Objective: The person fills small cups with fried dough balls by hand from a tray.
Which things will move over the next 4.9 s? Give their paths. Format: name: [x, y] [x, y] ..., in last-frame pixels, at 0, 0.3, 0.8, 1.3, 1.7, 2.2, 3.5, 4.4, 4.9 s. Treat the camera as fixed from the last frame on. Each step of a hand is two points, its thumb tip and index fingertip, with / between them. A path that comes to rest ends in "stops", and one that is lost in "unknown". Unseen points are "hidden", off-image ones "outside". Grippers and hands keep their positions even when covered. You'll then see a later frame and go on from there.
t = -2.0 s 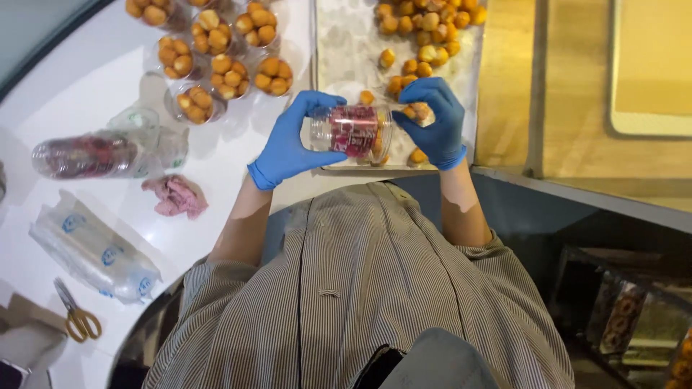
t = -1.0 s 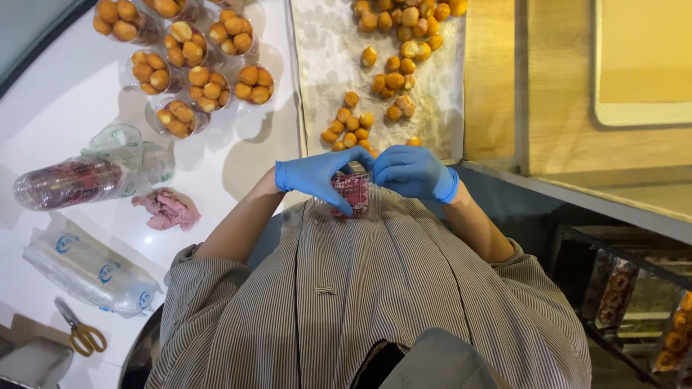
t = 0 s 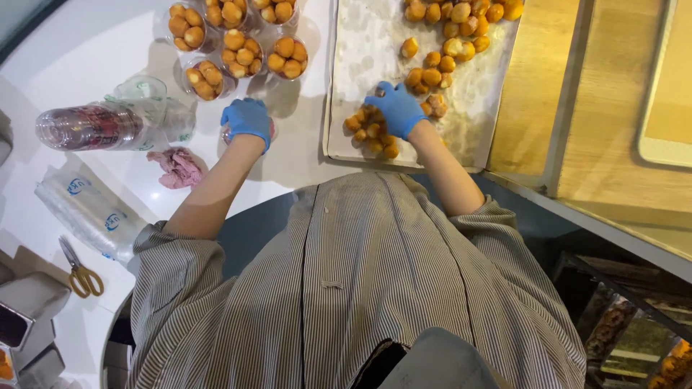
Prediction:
clear plastic cup with red print: [300, 125] [287, 104] [369, 90] [323, 89] [385, 75] [371, 85] [395, 103] [391, 109] [368, 105]
clear plastic cup with red print: [248, 130] [256, 126] [275, 119] stops
left hand: [261, 122]/[254, 109] [293, 117]/[272, 73] [366, 114]/[360, 68] [342, 108]/[315, 69] [382, 93]/[376, 55] [377, 107]/[358, 67] [397, 122]/[393, 85] [391, 131]/[386, 89] [373, 126]/[359, 86]
right hand: [390, 121]/[365, 103] [386, 127]/[376, 104] [388, 111]/[390, 69] [359, 127]/[354, 117] [389, 83]/[398, 56] [386, 150]/[390, 120] [382, 123]/[383, 111] [394, 123]/[394, 105] [376, 149]/[380, 136]

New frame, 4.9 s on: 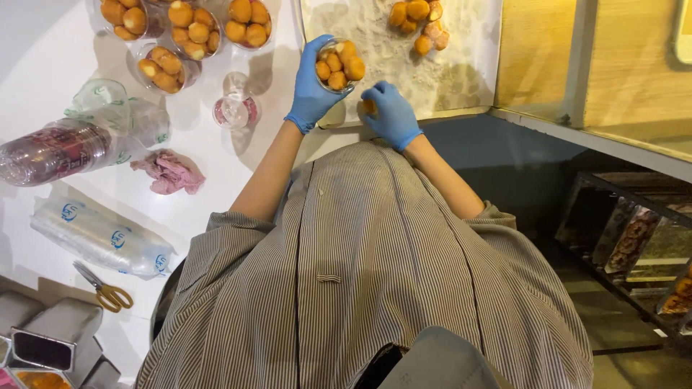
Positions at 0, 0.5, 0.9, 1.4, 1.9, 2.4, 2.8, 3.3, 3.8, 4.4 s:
clear plastic cup with red print: [339, 66] [377, 65] [381, 67] [377, 53] [373, 35] [349, 36] [284, 71] stops
clear plastic cup with red print: [236, 110] [236, 110] [236, 110] [236, 110] [236, 110] [236, 110] [236, 110] [236, 110] [306, 132] [397, 79]
left hand: [356, 85]/[330, 41] [381, 83]/[372, 39] [390, 83]/[379, 42] [387, 76]/[360, 33] [390, 64]/[361, 18] [374, 59]/[340, 13] [317, 76]/[274, 55] [271, 113]/[231, 113] [329, 145]/[284, 127] [405, 104]/[390, 55]
right hand: [364, 111]/[366, 96] [368, 67]/[376, 47] [387, 64]/[384, 50] outside [374, 61]/[378, 43] [411, 23]/outside [476, 4]/outside [435, 28]/outside [455, 19]/outside [457, 4]/outside

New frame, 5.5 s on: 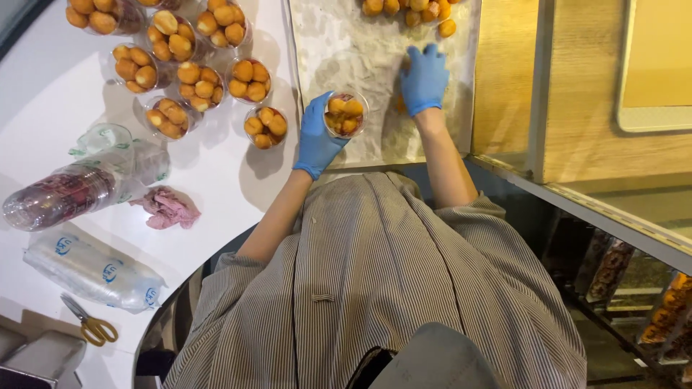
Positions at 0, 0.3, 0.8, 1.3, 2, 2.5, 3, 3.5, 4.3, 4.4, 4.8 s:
clear plastic cup with red print: [345, 115] [352, 101] [350, 101] [349, 101] [342, 103] [340, 105] [339, 101] [351, 91] [337, 135] [336, 140] [326, 139]
left hand: [358, 129]/[332, 92] [356, 116]/[342, 77] [359, 118]/[340, 80] [357, 117]/[338, 78] [354, 120]/[333, 80] [354, 121]/[331, 84] [355, 119]/[330, 80] [363, 108]/[342, 66] [350, 149]/[330, 116] [352, 153]/[330, 119] [345, 150]/[320, 119]
right hand: [403, 64]/[406, 50] [391, 83]/[393, 61] [417, 21]/outside [408, 58]/[415, 19] [393, 70]/[396, 29] [379, 91]/[377, 76] [379, 96]/[373, 91] [363, 87]/[371, 57] [367, 93]/[351, 77] [358, 76]/[345, 62] [385, 83]/[378, 70]

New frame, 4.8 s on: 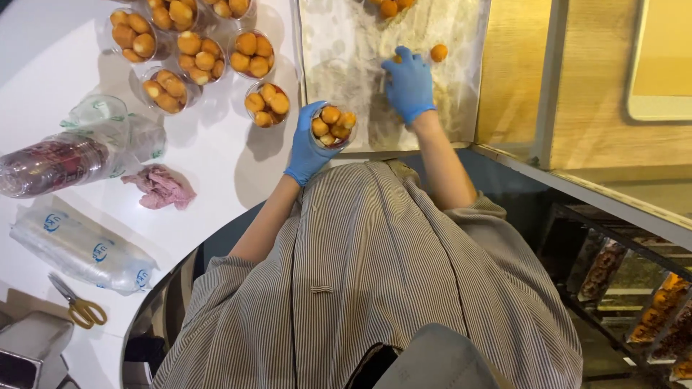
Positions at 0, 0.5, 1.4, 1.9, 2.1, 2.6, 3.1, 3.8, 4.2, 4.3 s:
clear plastic cup with red print: [332, 125] [354, 98] [370, 80] [363, 83] [360, 83] [354, 91] [374, 90] [360, 126] [273, 153] [244, 146]
left hand: [350, 138]/[326, 105] [368, 114]/[345, 74] [380, 104]/[367, 55] [383, 101]/[358, 53] [376, 102]/[356, 61] [374, 107]/[350, 64] [389, 110]/[370, 65] [367, 139]/[350, 100] [298, 158]/[265, 137] [275, 145]/[235, 130]
right hand: [392, 73]/[386, 59] [403, 89]/[412, 71] [397, 89]/[378, 67] [371, 92]/[373, 81] [364, 97]/[361, 88] [423, 59]/[426, 43] [378, 110]/[380, 77] [429, 66]/[429, 47] [402, 88]/[406, 64] [398, 85]/[402, 62]

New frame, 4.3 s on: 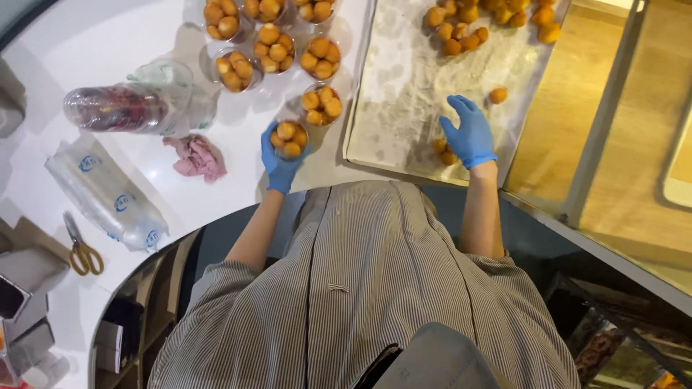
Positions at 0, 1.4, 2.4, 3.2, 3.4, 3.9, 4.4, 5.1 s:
clear plastic cup with red print: [289, 139] [281, 105] stops
clear plastic cup with red print: hidden [40, 118] [393, 129] [409, 102] [412, 97] [419, 102] [409, 105] [411, 101]
golden fried dough ball: [497, 96] [484, 109] [390, 119] hidden hidden hidden hidden hidden
left hand: [312, 147]/[280, 124] [27, 126]/[35, 116] [367, 104]/[388, 110] [408, 124]/[404, 80] [409, 117]/[406, 77] [413, 120]/[415, 80] [403, 118]/[406, 82] [403, 124]/[406, 80]
right hand: [440, 120]/[448, 101] [473, 113]/[482, 100] [466, 95]/[491, 66] [471, 74]/[481, 47] [468, 89]/[477, 69] [469, 100]/[498, 67] [459, 108]/[465, 85] [453, 124]/[463, 112]

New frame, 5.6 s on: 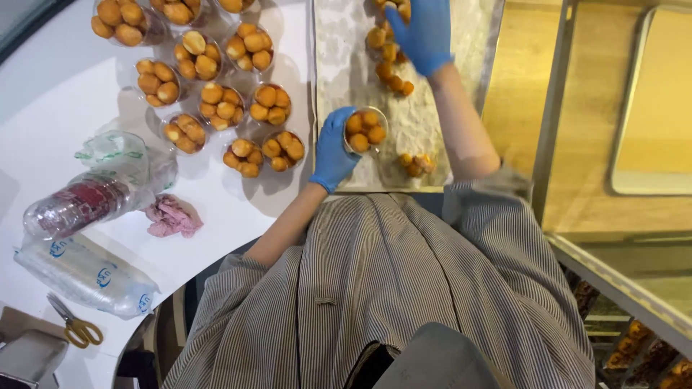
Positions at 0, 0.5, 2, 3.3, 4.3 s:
clear plastic cup with red print: [365, 130] [359, 125] [387, 126] [369, 131] [365, 137]
left hand: [368, 145]/[352, 111] [361, 139]/[346, 106] [392, 144]/[382, 106] [385, 149]/[364, 111] [382, 152]/[363, 117]

